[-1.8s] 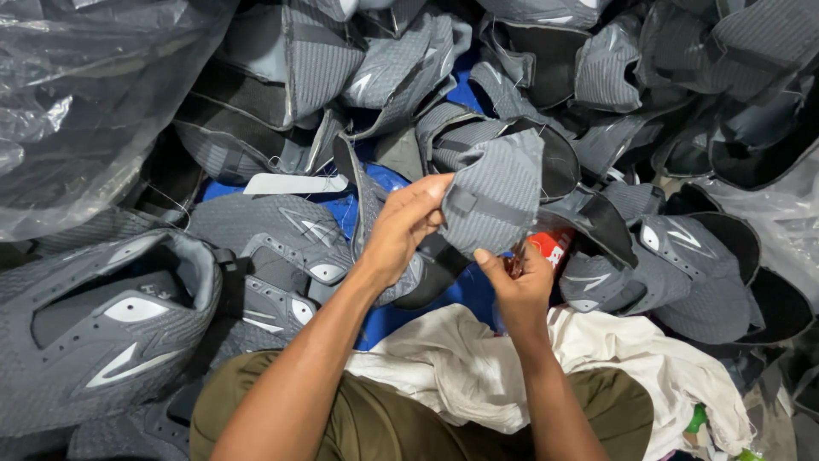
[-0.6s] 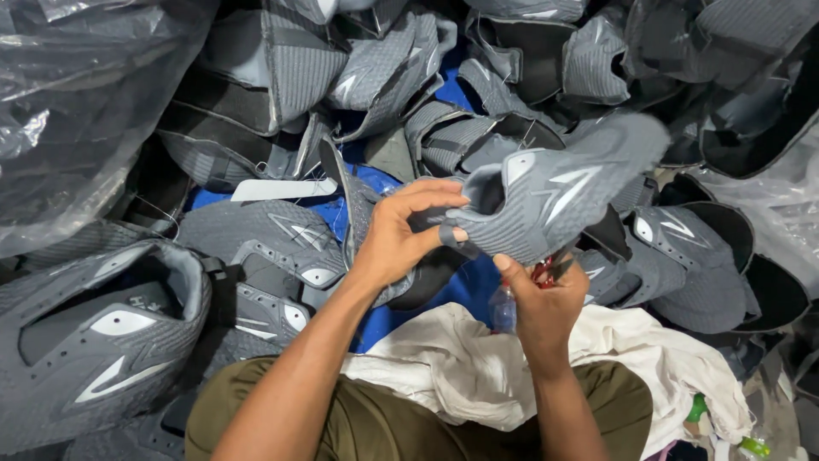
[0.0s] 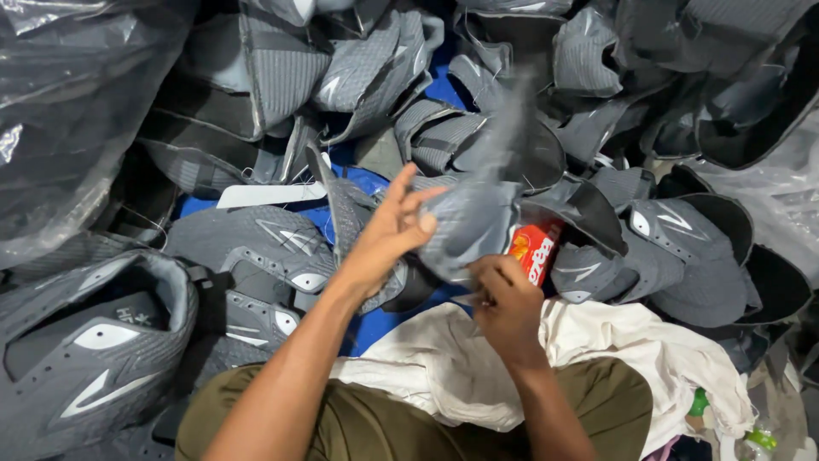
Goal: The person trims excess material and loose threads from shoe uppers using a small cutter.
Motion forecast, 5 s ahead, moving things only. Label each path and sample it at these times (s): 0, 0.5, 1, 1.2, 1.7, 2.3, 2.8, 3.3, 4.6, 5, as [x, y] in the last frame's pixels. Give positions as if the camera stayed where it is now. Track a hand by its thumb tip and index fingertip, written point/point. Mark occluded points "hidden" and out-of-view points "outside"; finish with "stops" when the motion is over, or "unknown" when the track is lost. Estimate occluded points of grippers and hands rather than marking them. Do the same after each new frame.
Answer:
gray shoe upper with white logo: [476, 211] [426, 186] [455, 217] [445, 201] [449, 198] [446, 217] [436, 212] [440, 203] [453, 224] [453, 227]
red-handled thread snips: [484, 295] [521, 297] [552, 261] [587, 260] [630, 266] [538, 223] [501, 202] [430, 263] [525, 272] [527, 279]
left hand: [436, 225]/[431, 178] [380, 183]/[395, 180] [407, 200]/[422, 199] [398, 191]/[415, 188] [400, 187]/[415, 188] [468, 265]/[471, 233] [472, 261]/[476, 250] [459, 255]/[457, 246] [477, 266]/[473, 267] [476, 268]/[474, 268]
right hand: [485, 284]/[479, 267] [480, 288]/[499, 269] [515, 247]/[548, 227] [552, 239]/[562, 236] [595, 254]/[612, 240] [488, 229]/[505, 219] [444, 220]/[464, 209] [420, 251]/[422, 236] [515, 284]/[543, 273] [518, 292]/[545, 286]

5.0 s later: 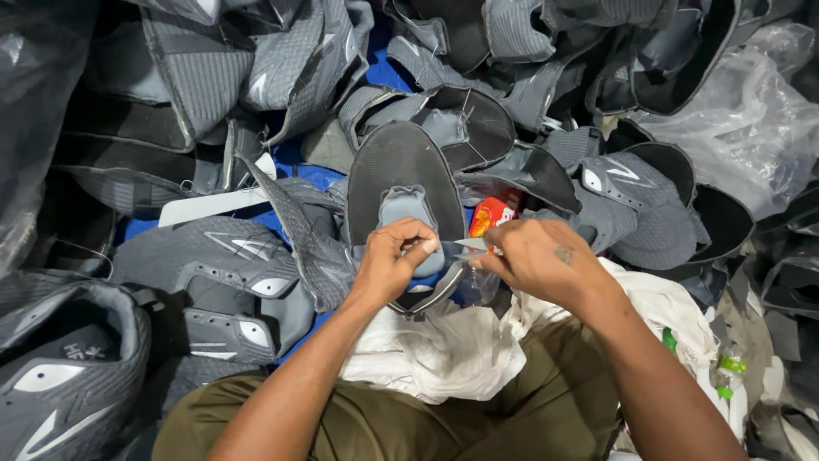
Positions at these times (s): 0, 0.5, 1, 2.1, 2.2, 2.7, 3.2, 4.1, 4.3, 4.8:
gray shoe upper with white logo: [404, 207] [422, 212] [429, 229] [463, 195] [482, 175] [401, 226] [416, 239] [470, 220] [481, 218] [450, 217]
red-handled thread snips: [481, 247] [475, 249] [470, 250] hidden hidden hidden [465, 271] [516, 244] [518, 247] [504, 241]
left hand: [434, 244]/[431, 245] [435, 246]/[433, 247] [411, 220]/[413, 226] [367, 188]/[387, 216] [360, 188]/[388, 215] [310, 170]/[384, 176] [396, 238]/[391, 161] [368, 208]/[346, 174] [385, 223]/[364, 187] [396, 214]/[413, 210]
right hand: [474, 261]/[499, 250] [471, 256]/[493, 250] [454, 261]/[464, 260] [518, 222]/[523, 229] [532, 211]/[536, 217] [489, 257]/[482, 238] [473, 240]/[465, 258] [527, 222]/[511, 227] [531, 223]/[515, 223] [520, 216]/[500, 227]

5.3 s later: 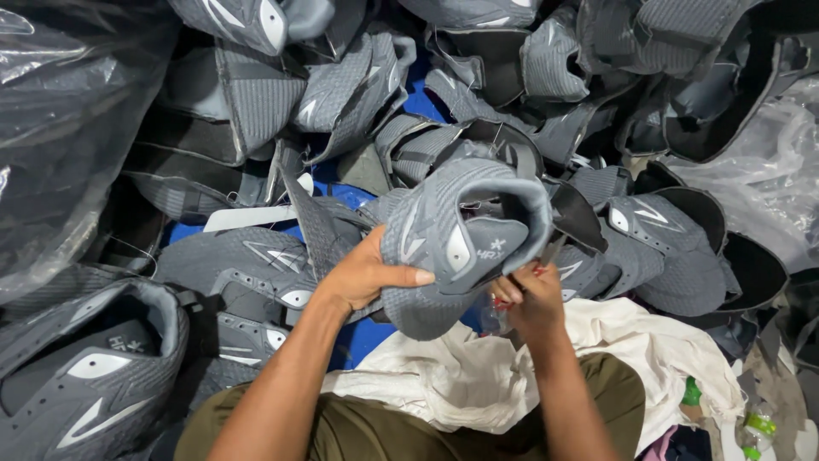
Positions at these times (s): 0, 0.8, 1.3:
gray shoe upper with white logo: [463, 243] [477, 247] [462, 285]
red-handled thread snips: [534, 271] [567, 262] [563, 272]
left hand: [425, 279]/[439, 230] [426, 289]/[438, 261] [423, 264]/[425, 242]
right hand: [519, 263]/[522, 266] [562, 268]/[549, 257] [532, 288]/[532, 269]

